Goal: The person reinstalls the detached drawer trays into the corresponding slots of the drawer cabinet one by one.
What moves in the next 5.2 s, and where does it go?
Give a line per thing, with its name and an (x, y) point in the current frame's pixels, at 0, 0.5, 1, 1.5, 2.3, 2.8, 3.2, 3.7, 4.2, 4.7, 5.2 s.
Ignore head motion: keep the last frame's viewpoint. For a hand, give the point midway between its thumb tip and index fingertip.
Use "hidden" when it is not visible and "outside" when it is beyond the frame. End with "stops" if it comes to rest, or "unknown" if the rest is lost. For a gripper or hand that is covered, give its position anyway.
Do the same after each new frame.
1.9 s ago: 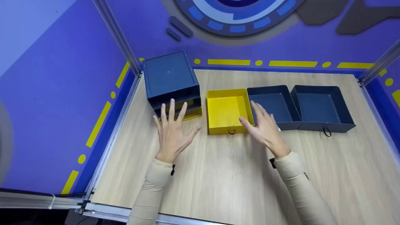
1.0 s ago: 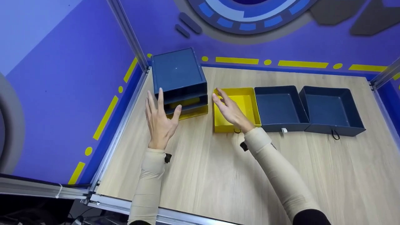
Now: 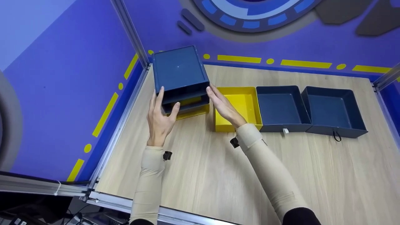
dark blue drawer cabinet: (182, 82) (183, 87) (183, 91) (182, 96) stops
left hand: (174, 98) (175, 105) (180, 116) (185, 124) (172, 115) stops
right hand: (211, 88) (213, 93) (216, 96) (217, 95) (218, 98) (218, 99) (224, 99) (233, 98) (247, 100) (256, 104) (269, 108)

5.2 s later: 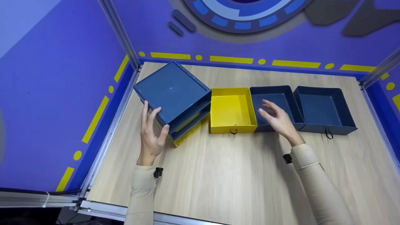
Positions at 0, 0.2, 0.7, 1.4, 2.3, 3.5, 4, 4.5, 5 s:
blue drawer with black loop: (324, 111) (324, 111) (324, 111) (324, 111) (325, 111) (327, 110) (331, 105) (330, 104) (321, 103)
right hand: (263, 108) (269, 110) (284, 110) (304, 112) (323, 126) (326, 132) (330, 129) (330, 130) (322, 130)

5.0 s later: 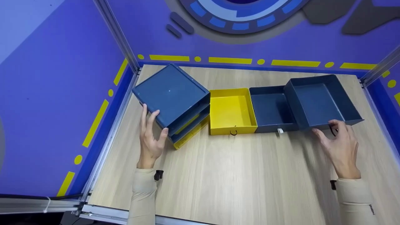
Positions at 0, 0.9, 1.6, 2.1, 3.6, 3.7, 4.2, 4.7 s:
blue drawer with black loop: (321, 103) (305, 103) (284, 112) (264, 120) (225, 138) (223, 138) (217, 134) (208, 130)
right hand: (323, 130) (312, 133) (297, 143) (280, 149) (249, 169) (248, 169) (241, 163) (231, 158)

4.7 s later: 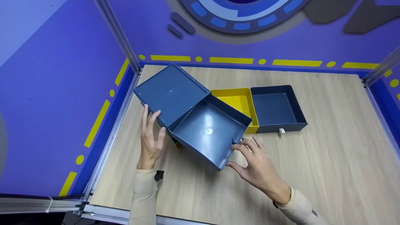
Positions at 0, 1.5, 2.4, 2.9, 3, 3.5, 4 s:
blue drawer with black loop: (209, 130) (200, 124) (199, 123) (197, 122) (197, 121) (194, 119) (191, 116)
right hand: (232, 158) (215, 149) (213, 146) (209, 141) (207, 140) (201, 134) (195, 128)

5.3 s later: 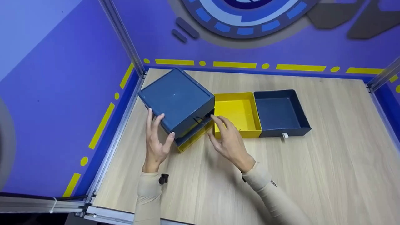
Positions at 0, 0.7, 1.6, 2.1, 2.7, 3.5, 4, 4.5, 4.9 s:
blue drawer with white tab: (281, 114) (281, 114) (282, 114) (283, 114) (285, 115) (291, 112) (289, 111) (280, 112) (271, 118)
right hand: (213, 127) (249, 126) (279, 134) (279, 135) (281, 136) (288, 135) (288, 137) (281, 140) (275, 146)

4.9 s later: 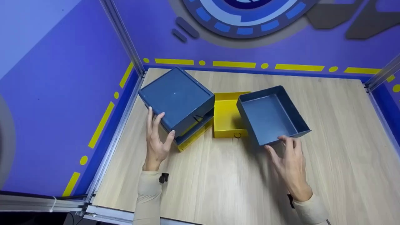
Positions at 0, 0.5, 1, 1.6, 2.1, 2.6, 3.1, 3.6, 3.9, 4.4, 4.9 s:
blue drawer with white tab: (271, 116) (249, 127) (229, 137) (218, 144) (214, 147) (211, 143) (206, 138) (205, 136) (205, 136) (203, 135) (201, 132)
right hand: (274, 145) (256, 158) (241, 168) (232, 174) (228, 177) (226, 172) (217, 163) (216, 159) (217, 162) (215, 158) (209, 154)

